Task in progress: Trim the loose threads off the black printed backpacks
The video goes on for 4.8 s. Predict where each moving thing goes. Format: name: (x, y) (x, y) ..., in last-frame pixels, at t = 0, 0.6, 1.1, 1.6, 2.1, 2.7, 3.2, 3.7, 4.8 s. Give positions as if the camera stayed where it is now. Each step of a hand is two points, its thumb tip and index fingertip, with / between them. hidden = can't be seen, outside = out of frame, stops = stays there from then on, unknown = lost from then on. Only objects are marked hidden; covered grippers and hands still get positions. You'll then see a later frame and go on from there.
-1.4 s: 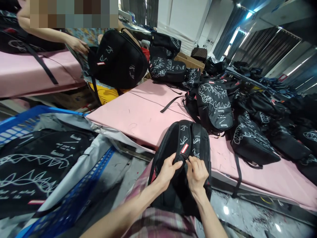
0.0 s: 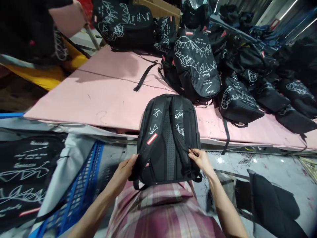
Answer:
black printed backpack: (168, 140) (169, 139) (171, 140) (170, 141) (172, 141) (172, 142) (172, 143) (172, 140) (163, 145)
small black thread snips: (193, 153) (199, 152) (195, 137) (198, 140) (191, 145) (198, 142) (192, 142) (209, 137) (197, 144)
left hand: (137, 155)/(145, 157) (185, 139)/(186, 139) (185, 141)/(186, 137) (186, 138)/(189, 136) (189, 137)/(186, 133) (187, 137)/(185, 135) (187, 137)/(185, 134) (187, 138)/(185, 136) (128, 158)/(135, 163)
right hand: (189, 154)/(188, 151) (192, 154)/(190, 152) (188, 140)/(189, 143) (189, 140)/(190, 140) (193, 144)/(188, 140) (197, 145)/(197, 140) (195, 143)/(193, 142) (203, 141)/(202, 138) (192, 149)/(195, 151)

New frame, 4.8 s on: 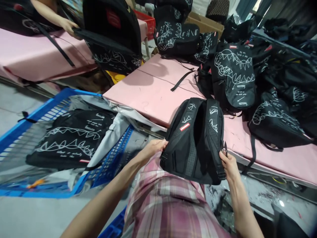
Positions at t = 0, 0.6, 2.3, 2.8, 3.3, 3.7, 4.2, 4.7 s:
black printed backpack: (195, 141) (196, 142) (202, 125) (207, 130) (203, 133) (199, 132) (197, 136) (198, 133)
small black thread snips: (225, 150) (234, 121) hidden hidden hidden hidden (246, 134) (196, 112)
left hand: (169, 141)/(171, 148) (179, 109)/(178, 109) (231, 95)/(224, 100) (203, 111)/(204, 104) (188, 96)/(184, 99) (184, 95)/(187, 98) (182, 93)/(186, 98) (189, 92)/(193, 97)
right hand: (219, 153)/(221, 157) (230, 122)/(229, 128) (230, 127)/(222, 130) unknown

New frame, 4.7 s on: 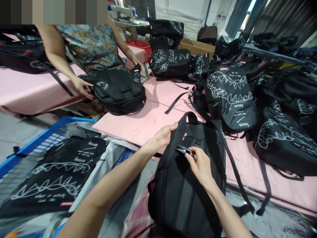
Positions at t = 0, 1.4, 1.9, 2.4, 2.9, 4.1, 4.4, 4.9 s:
black printed backpack: (189, 178) (189, 182) (191, 185) (192, 183) (193, 183) (190, 183) (194, 184) (191, 181)
small black thread snips: (185, 151) (207, 169) (214, 170) (214, 166) (219, 162) hidden hidden (235, 229)
left hand: (178, 124)/(182, 129) (200, 139)/(197, 140) (198, 156)/(199, 155) (204, 152)/(205, 154) (204, 155)/(205, 157) (195, 152)/(197, 148) (195, 147)/(199, 144) (154, 233)/(162, 202)
right hand: (188, 157)/(188, 152) (206, 164)/(206, 169) (216, 170)/(206, 166) (216, 167)/(207, 165) (221, 163)/(212, 158) (202, 152)/(203, 152) (210, 147)/(209, 146) (227, 234)/(223, 236)

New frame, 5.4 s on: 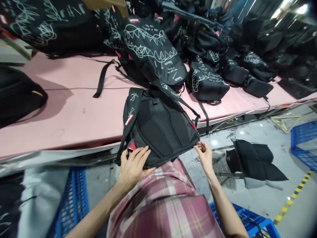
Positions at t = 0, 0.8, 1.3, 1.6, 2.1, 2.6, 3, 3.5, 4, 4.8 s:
small black thread snips: (202, 147) (207, 139) (170, 158) (204, 138) (197, 141) (194, 127) (135, 128) (139, 126) (136, 129) (204, 122)
left hand: (153, 165)/(151, 151) (160, 163)/(155, 147) (160, 159)/(159, 145) (146, 160)/(146, 154) (153, 152)/(152, 148) (141, 145)/(140, 141) (121, 135)/(124, 127) (125, 135)/(125, 127) (129, 130)/(132, 132) (120, 151)/(123, 148)
right hand: (195, 146)/(197, 144) (204, 138)/(203, 138) (160, 161)/(159, 162) (193, 140)/(193, 138) (193, 140)/(192, 139) (189, 131)/(193, 125) (139, 128)/(139, 128) (140, 128)/(140, 125) (138, 129)/(140, 129) (198, 121)/(196, 121)

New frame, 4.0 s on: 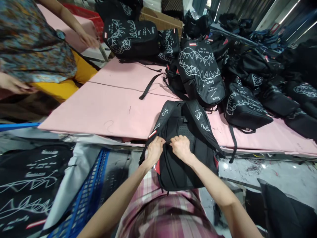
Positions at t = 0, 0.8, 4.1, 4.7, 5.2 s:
black printed backpack: (185, 145) (185, 149) outside hidden hidden
black printed backpack: (200, 73) (200, 73) (200, 73) (204, 78) (195, 90)
small black thread snips: (169, 143) (238, 156) (200, 161) (215, 139) (216, 140)
left hand: (163, 141)/(164, 143) (152, 160)/(152, 156) (101, 166)/(105, 166) (203, 105)/(206, 103) (200, 99)/(197, 95)
right hand: (172, 144)/(173, 143) (232, 153)/(227, 151) (195, 159)/(192, 158) (219, 141)/(217, 137) (221, 142)/(218, 138)

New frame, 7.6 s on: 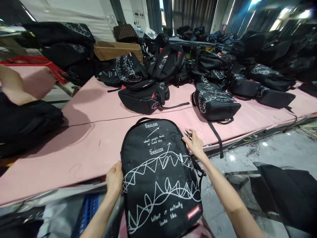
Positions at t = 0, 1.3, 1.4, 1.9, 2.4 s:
small black thread snips: (188, 135) (175, 136) (175, 136) (175, 136) (181, 153)
left hand: (119, 162)/(122, 165) (168, 136)/(168, 137) (167, 136)/(167, 137) (163, 141)/(165, 141) (166, 161)/(169, 159)
right hand: (184, 137)/(188, 130) (176, 137)/(175, 137) (176, 137)/(175, 137) (178, 137)/(177, 136) (181, 151)/(177, 151)

